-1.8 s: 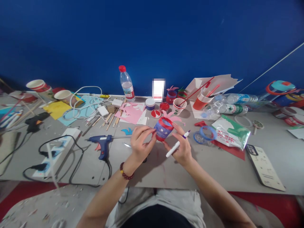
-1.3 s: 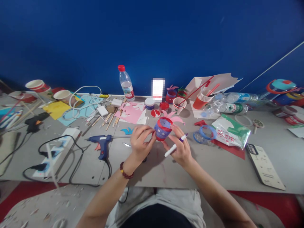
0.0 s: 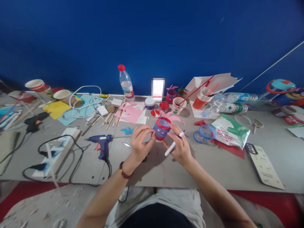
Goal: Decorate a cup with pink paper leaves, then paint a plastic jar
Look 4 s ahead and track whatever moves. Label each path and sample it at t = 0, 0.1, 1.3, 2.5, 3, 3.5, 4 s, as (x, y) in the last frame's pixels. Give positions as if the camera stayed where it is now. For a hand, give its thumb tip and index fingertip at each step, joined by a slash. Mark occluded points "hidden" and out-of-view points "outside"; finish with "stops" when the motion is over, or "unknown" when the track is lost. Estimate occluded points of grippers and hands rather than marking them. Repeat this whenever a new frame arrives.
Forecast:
left hand: (153, 132)/(154, 132) (153, 131)/(154, 132) (155, 132)/(155, 132) (149, 128)/(149, 129) (156, 133)/(157, 127) (163, 139)/(163, 129) (164, 141)/(167, 134)
right hand: (165, 139)/(166, 134) (165, 139)/(167, 134) (165, 140)/(164, 136) (164, 141)/(166, 134) (166, 139)/(172, 131) stops

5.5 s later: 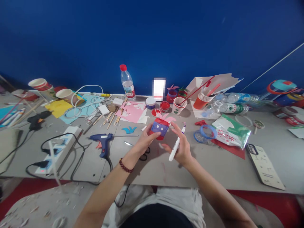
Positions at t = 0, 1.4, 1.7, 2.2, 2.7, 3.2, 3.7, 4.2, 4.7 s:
white marker with purple band: (177, 144) (184, 140) (184, 140) (183, 140) (188, 141) (186, 140) (186, 140) (188, 139) (188, 139)
right hand: (165, 143)/(172, 129) (172, 137)/(174, 136) (172, 136)/(174, 136) (172, 137)/(174, 136) (177, 135)/(179, 135) (174, 136)/(176, 136) (173, 136)/(175, 136) (176, 135)/(177, 135) (175, 135)/(176, 133)

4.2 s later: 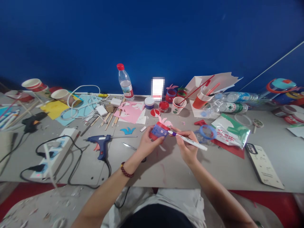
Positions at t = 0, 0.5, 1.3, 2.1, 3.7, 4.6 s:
white marker with purple band: (188, 141) (187, 140) (187, 140) (182, 146) (186, 145) (192, 143)
left hand: (164, 137)/(158, 128) (163, 134)/(159, 129) (160, 132)/(158, 126) (163, 134)/(159, 127) (165, 136)/(161, 128) (165, 143)/(161, 128)
right hand: (176, 136)/(177, 136) (175, 136)/(175, 134) (177, 135)/(175, 131) (172, 141)/(173, 140) (181, 141)/(177, 136) (186, 138)/(184, 136)

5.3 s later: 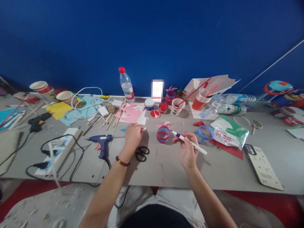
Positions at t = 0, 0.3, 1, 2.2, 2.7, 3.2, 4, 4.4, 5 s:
white marker with purple band: (190, 142) (186, 143) (183, 141) (181, 143) (208, 125) (225, 83) hidden hidden (219, 88)
small white marker cap: (144, 129) (153, 125) (161, 133) (160, 141) (180, 121) hidden hidden hidden hidden
white marker with red end: (210, 91) (210, 91) (210, 91) (210, 91) (210, 91) hidden hidden hidden (172, 144)
left hand: (143, 130)/(143, 130) (150, 126)/(151, 125) (157, 134)/(159, 133) (160, 141)/(164, 141) (160, 137)/(157, 128) (149, 130)/(150, 128) (150, 131)/(150, 138) (147, 129)/(148, 135) (170, 160)/(176, 149)
right hand: (185, 137)/(183, 137) (181, 138)/(179, 138) (177, 138)/(176, 139) (174, 142)/(173, 143) (195, 127)/(204, 122) (220, 84)/(237, 76) (208, 80)/(217, 88) unknown

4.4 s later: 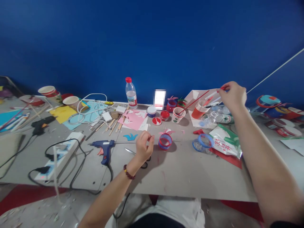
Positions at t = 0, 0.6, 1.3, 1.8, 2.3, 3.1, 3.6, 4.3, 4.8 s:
red and purple painted plastic jar: (165, 142) (165, 142) (165, 142) (165, 142) (165, 142) (165, 142) (166, 141) (166, 130) (169, 130)
white marker with red end: hidden (175, 152) (183, 192) (181, 212) (199, 171) (177, 149) (177, 149) (183, 130) (191, 142)
small red marker cap: hidden hidden hidden hidden (138, 135) (153, 127) (153, 129) (151, 130) (150, 130)
left hand: (151, 136)/(151, 142) (174, 166)/(178, 155) (169, 191)/(169, 181) (169, 218)/(160, 195) (132, 138)/(134, 138) (151, 131)/(155, 130) (151, 130)/(155, 128) (165, 136)/(166, 126) (165, 135)/(169, 128)

